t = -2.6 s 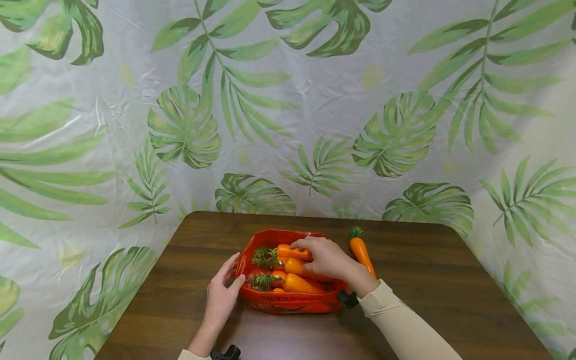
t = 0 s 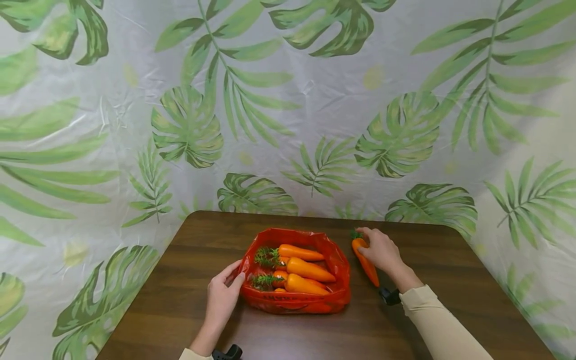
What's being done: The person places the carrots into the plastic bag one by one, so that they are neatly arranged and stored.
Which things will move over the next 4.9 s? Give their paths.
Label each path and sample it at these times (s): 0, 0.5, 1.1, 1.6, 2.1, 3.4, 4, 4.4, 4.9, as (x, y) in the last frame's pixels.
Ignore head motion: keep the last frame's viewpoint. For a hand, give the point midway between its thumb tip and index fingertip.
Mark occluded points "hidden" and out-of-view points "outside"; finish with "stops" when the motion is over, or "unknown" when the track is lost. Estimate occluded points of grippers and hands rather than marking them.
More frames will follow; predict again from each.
orange carrot with green top: (365, 260) (365, 259) (366, 265) (366, 267) (366, 266) (360, 254) (352, 245) (343, 239) (326, 235)
right hand: (359, 239) (359, 244) (361, 250) (360, 252) (361, 251) (355, 239) (347, 231) (338, 227) (322, 227)

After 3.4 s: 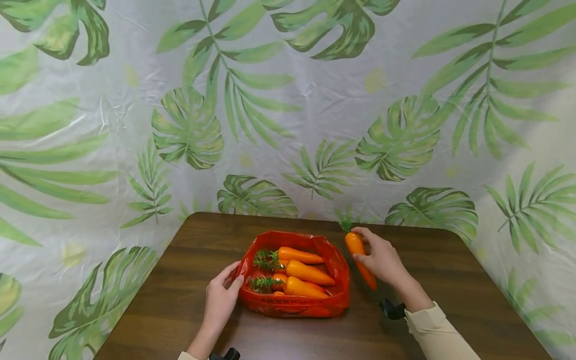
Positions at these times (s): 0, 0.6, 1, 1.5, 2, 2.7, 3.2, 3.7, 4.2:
orange carrot with green top: (360, 257) (352, 248) (343, 242) (326, 237) (314, 241) (305, 251) (304, 254) (306, 257) hidden
right hand: (355, 242) (347, 234) (338, 230) (322, 229) (310, 235) (301, 248) (299, 252) (302, 254) unknown

